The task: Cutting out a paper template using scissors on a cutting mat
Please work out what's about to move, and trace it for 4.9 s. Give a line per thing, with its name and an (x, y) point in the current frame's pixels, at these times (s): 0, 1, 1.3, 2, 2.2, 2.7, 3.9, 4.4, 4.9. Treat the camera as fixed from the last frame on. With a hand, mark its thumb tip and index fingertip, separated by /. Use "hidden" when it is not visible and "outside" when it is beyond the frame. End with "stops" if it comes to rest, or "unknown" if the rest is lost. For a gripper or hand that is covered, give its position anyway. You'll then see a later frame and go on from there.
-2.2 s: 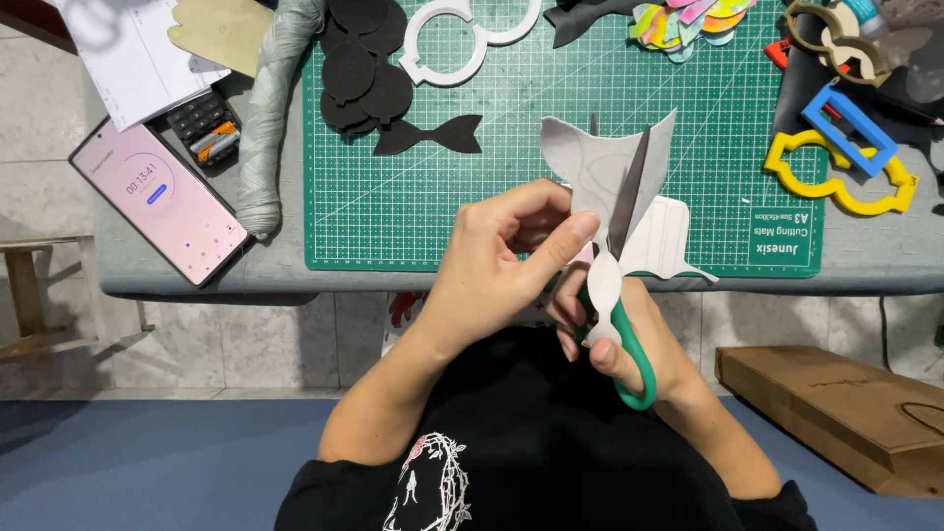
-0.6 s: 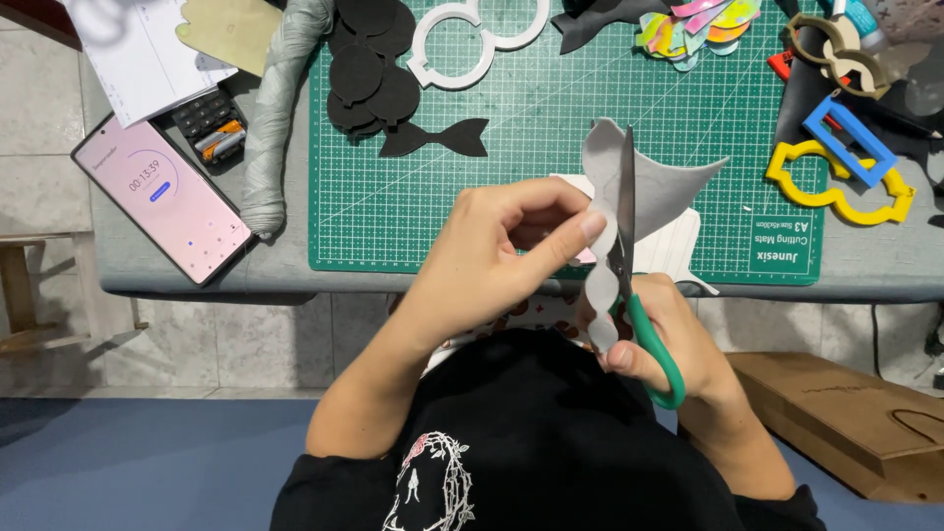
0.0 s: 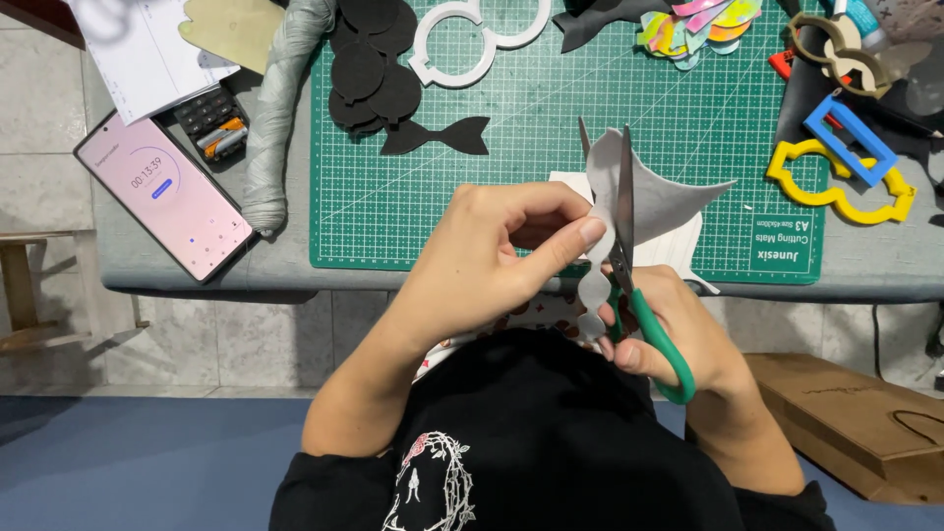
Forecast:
white bow-shaped cutout strip: (597, 251) (594, 260) (595, 259) (603, 243) (604, 243) (611, 259) (608, 260) (612, 265) (617, 259)
small white sheet with pink back: (661, 201) (662, 219) (661, 221) (665, 215) (663, 215) (661, 216) (653, 220) (664, 224) (658, 217)
left hand: (599, 224)/(590, 250) (601, 241)/(581, 269) (599, 239)/(572, 270) (601, 213)/(599, 225) (603, 214)/(598, 226) (605, 226)/(592, 237) (599, 204)/(596, 210) (606, 211)/(598, 220) (604, 211)/(597, 216)
right hand: (618, 348)/(612, 343) (627, 355)/(631, 331) (629, 359)/(641, 331) (622, 348)/(637, 329) (619, 347)/(630, 330) (598, 348)/(597, 330) (587, 340)/(590, 330) (587, 344)/(585, 323) (585, 340)/(572, 321)

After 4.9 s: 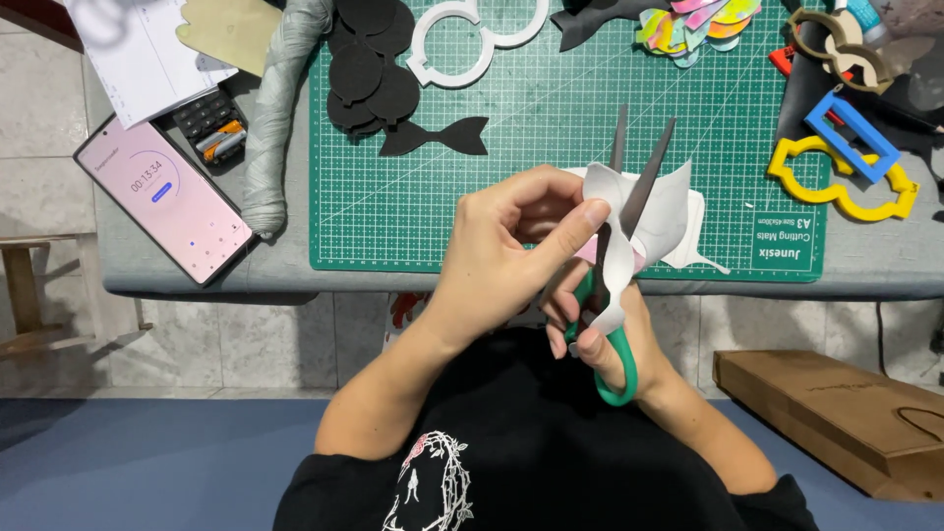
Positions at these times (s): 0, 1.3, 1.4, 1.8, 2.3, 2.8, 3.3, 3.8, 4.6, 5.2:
green-handled scissors: (612, 263) (610, 266) (607, 266) (610, 270) (609, 269) (611, 272) (617, 276) (617, 277) (620, 280) (612, 278)
white bow-shaped cutout strip: (615, 258) (598, 269) (595, 269) (596, 260) (591, 258) (587, 258) (580, 261) (582, 270) (583, 274) (591, 270)
left hand: (602, 210)/(595, 215) (592, 220)/(585, 232) (588, 219)/(583, 234) (595, 218)/(591, 241) (590, 219)/(581, 242) (588, 218)/(575, 249) (594, 218)/(590, 242) (597, 230)/(587, 260) (591, 244)/(585, 269) (591, 242)/(582, 266)
right hand: (584, 339)/(572, 320) (585, 343)/(579, 327) (582, 344)/(579, 326) (590, 357)/(579, 322) (588, 349)/(587, 326) (590, 351)/(598, 334) (593, 351)/(598, 332) (605, 357)/(595, 339) (606, 364)/(620, 346) (596, 356)/(604, 344)

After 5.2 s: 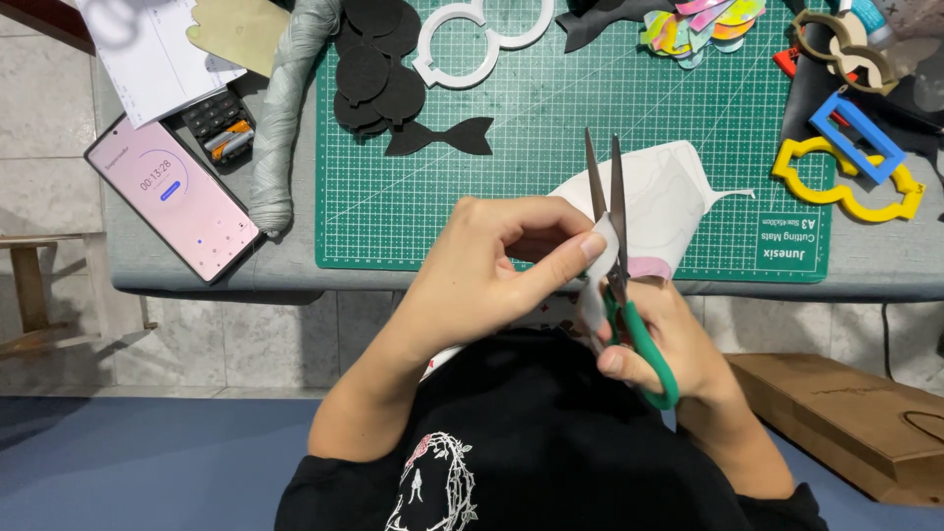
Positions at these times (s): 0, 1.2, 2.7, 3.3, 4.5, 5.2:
green-handled scissors: (618, 277) (721, 111) (672, 276) (672, 276) (762, 284) (837, 314)
white bow-shaped cutout strip: (597, 268) (592, 201) (628, 201) (633, 202) (584, 65) hidden
small white sheet with pink back: (653, 217) (514, 155) stops
left hand: (598, 241)/(589, 265) (583, 145)/(583, 173) (595, 235)/(634, 200) (593, 240)/(637, 202) (510, 70)/(550, 55) (575, 80)/(603, 79)
right hand: (602, 355)/(609, 343) (598, 164)/(654, 164) (669, 355)/(696, 322) (670, 354)/(702, 324) (717, 333)/(778, 326) (755, 326)/(766, 344)

